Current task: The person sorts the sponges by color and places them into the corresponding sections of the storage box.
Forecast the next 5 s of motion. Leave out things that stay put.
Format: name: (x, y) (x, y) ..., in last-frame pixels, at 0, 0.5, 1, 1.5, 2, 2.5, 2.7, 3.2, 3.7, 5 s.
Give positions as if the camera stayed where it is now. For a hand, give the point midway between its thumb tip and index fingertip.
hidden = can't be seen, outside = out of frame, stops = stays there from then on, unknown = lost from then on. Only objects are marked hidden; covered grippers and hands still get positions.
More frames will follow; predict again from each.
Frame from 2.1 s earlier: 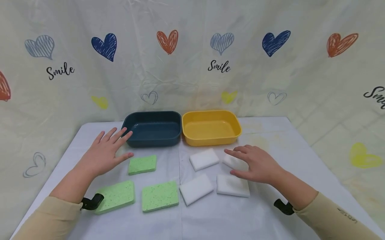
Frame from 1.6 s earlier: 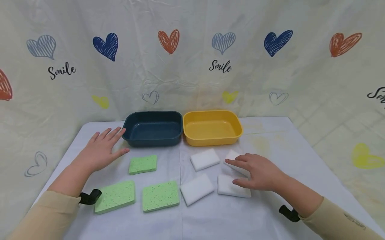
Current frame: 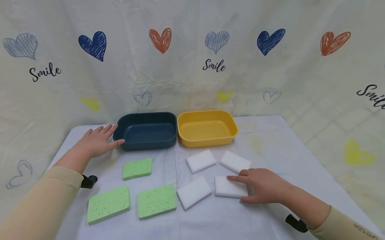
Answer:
white rectangular sponge: (231, 187) (232, 187) (234, 182) (231, 170) (217, 156) (194, 142) (184, 138) (164, 131) (146, 129) (144, 134)
right hand: (239, 191) (243, 191) (245, 186) (242, 174) (229, 160) (206, 146) (196, 141) (176, 133) (158, 131) (154, 131)

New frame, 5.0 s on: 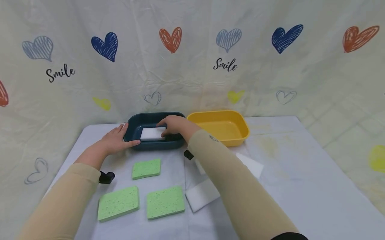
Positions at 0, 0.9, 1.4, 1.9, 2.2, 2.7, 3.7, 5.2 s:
white rectangular sponge: (203, 195) (203, 195) (203, 195) (203, 195) (203, 195) (203, 195) (207, 180) (178, 128)
right hand: (163, 132) (176, 134) (197, 158) (214, 183) (216, 189) (216, 192) (222, 180) (189, 130)

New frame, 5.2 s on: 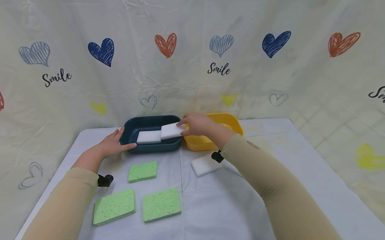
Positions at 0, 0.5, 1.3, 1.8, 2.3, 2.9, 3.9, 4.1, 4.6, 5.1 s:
white rectangular sponge: (173, 131) (170, 132) (163, 135) stops
right hand: (184, 132) (179, 133) (174, 136) (173, 133) (179, 132) (206, 141) (250, 169) (252, 172) (253, 172) (256, 168)

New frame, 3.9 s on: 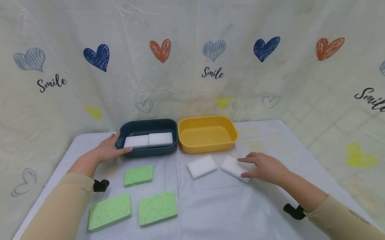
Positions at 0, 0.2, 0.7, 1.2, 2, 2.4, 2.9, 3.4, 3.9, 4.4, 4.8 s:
white rectangular sponge: (237, 168) (237, 168) (237, 166) (236, 163) (211, 145) (186, 139) (156, 135) (138, 138) (133, 141) stops
right hand: (245, 169) (246, 173) (247, 172) (250, 169) (225, 151) (199, 144) (168, 139) (148, 141) (143, 143) (150, 134) (164, 133)

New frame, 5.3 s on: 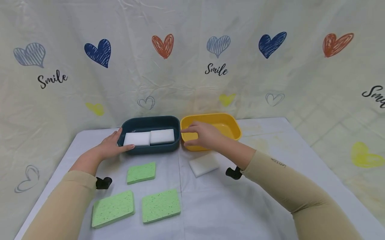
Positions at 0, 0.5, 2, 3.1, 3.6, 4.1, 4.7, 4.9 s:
white rectangular sponge: (204, 165) (204, 165) (206, 162) (184, 138) (168, 132) (163, 135) stops
right hand: (188, 139) (211, 158) (218, 163) (195, 140) (179, 135) (171, 138) (174, 132) (175, 130)

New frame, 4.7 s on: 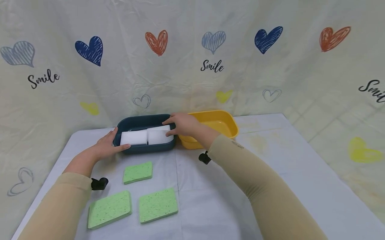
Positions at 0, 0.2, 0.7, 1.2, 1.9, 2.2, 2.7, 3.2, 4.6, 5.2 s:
right hand: (170, 131) (171, 129) (191, 128) (224, 129) (236, 126) stops

